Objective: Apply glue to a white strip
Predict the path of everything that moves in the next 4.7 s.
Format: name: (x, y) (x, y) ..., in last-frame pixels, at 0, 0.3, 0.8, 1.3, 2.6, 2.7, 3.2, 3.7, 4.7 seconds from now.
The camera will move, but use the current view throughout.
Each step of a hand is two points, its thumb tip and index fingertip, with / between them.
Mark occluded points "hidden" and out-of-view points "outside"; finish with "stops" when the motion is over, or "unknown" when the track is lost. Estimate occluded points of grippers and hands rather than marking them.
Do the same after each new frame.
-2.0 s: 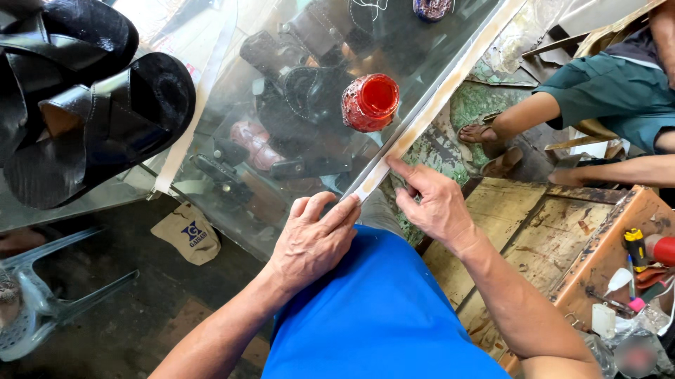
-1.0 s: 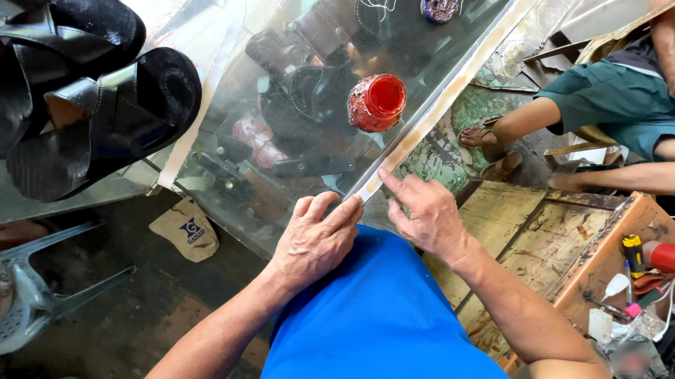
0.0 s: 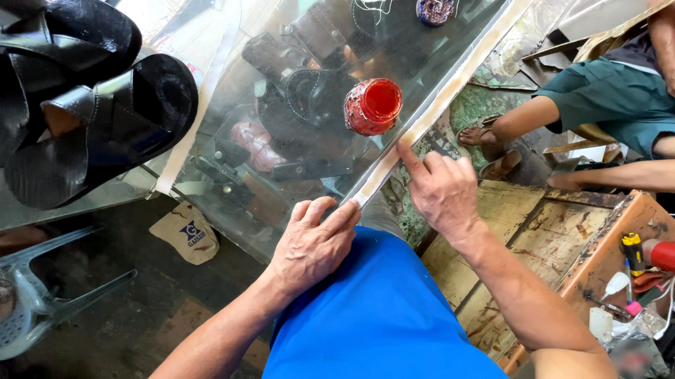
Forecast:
left hand: (348, 231)/(358, 216) (351, 229)/(359, 213) (347, 228)/(352, 221) (308, 287)/(301, 276) (295, 295)/(297, 284) (293, 297)/(296, 285) (290, 296)/(296, 286) (288, 299)/(297, 289) (280, 305)/(287, 299)
right hand: (420, 168)/(400, 137) (485, 106)/(489, 68) (405, 112)/(371, 90) (425, 122)/(405, 109) (368, 227)/(361, 193) (368, 228)/(360, 195) (357, 243)/(335, 224) (347, 253)/(322, 238) (331, 272)/(310, 254)

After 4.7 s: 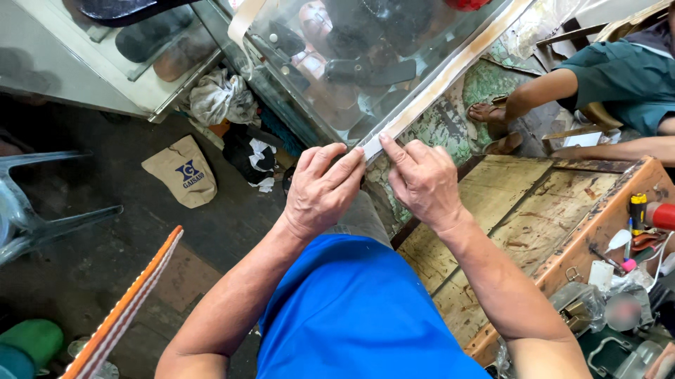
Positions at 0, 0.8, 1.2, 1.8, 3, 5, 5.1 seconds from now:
left hand: (359, 169)/(365, 165) (358, 169)/(364, 165) (357, 171)/(359, 169) (357, 171)/(358, 171) (368, 165)/(369, 164) (452, 92)/(453, 83) (434, 98)/(432, 89)
right hand: (398, 159)/(381, 135) (418, 135)/(407, 107) (425, 134)/(416, 107) (439, 118)/(432, 83) (543, 50)/(580, 13) unknown

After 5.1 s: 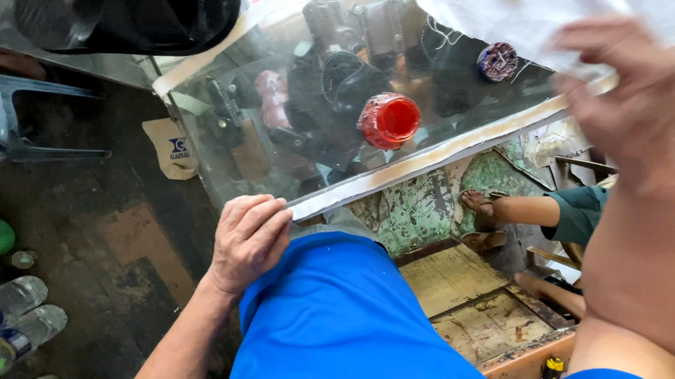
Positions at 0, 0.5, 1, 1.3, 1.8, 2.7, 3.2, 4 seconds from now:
left hand: (292, 222)/(292, 213) (259, 225)/(257, 222) (274, 232)/(281, 220) (271, 223)/(282, 217) (268, 232)/(285, 227) stops
right hand: (587, 40)/(576, 34) (426, 130)/(401, 108) (426, 145)/(405, 123) (414, 187)/(410, 173) (355, 229)/(374, 180) (346, 226)/(334, 191) (345, 221)/(326, 195) (354, 216)/(349, 181)

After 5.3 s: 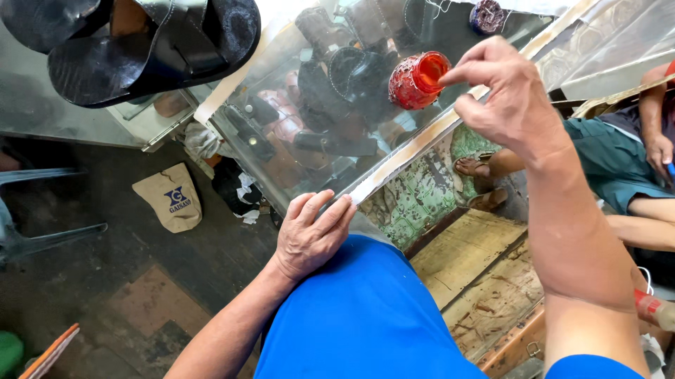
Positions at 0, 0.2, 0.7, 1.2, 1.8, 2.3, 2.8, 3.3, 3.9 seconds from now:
left hand: (349, 208)/(353, 204) (350, 210)/(354, 208) (345, 220)/(356, 212) (344, 220)/(354, 212) (344, 221)/(350, 214) (345, 221)/(350, 213) stops
right hand: (478, 77)/(454, 65) (474, 92)/(459, 74) (386, 216)/(375, 184) (376, 216)/(362, 186) (386, 200)/(371, 179) (384, 203)/(370, 182) (368, 213)/(349, 198) (369, 219)/(352, 202) (464, 146)/(467, 113)

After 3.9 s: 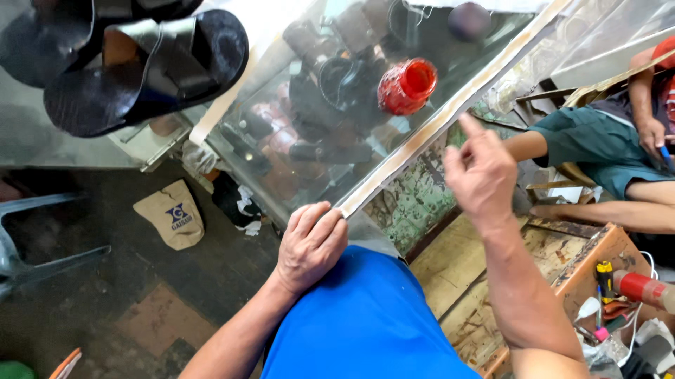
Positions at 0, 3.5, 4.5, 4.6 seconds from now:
white fabric strip coated with yellowish glue: (454, 105) outside (410, 25) (410, 25)
left hand: (346, 229)/(344, 224) (236, 171)/(234, 172) (186, 209)/(203, 209) (179, 176)/(212, 212)
right hand: (454, 149)/(454, 116) outside unknown

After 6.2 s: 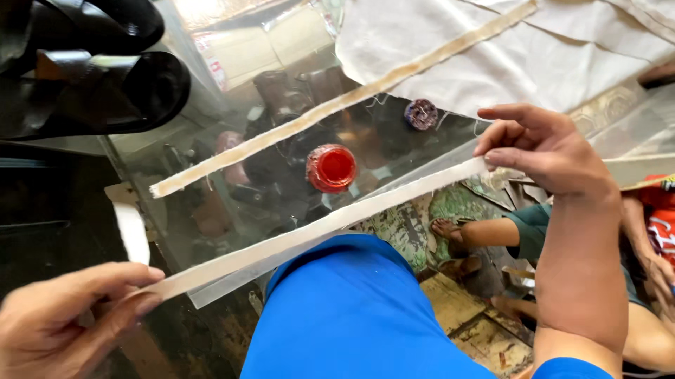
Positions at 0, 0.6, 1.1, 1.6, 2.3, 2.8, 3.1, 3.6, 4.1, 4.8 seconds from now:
plain white fabric strip: (290, 239) (348, 220) (378, 206) stops
left hand: (152, 299)/(161, 277) (200, 301)/(193, 287) (188, 295)/(177, 274) (163, 294)/(166, 283) (281, 285)/(300, 286) (360, 232)/(380, 213) (361, 229)/(380, 214) (361, 226)/(379, 213) (358, 227)/(377, 215) (356, 228)/(374, 216)
right hand: (492, 160)/(481, 111) (468, 153)/(468, 117) (513, 114)/(514, 92) (367, 172)/(335, 162) (368, 187)/(349, 177) (539, 188)/(558, 149) (491, 179)/(503, 148) (471, 174)/(484, 143) (471, 176)/(478, 147) (464, 180)/(460, 155)

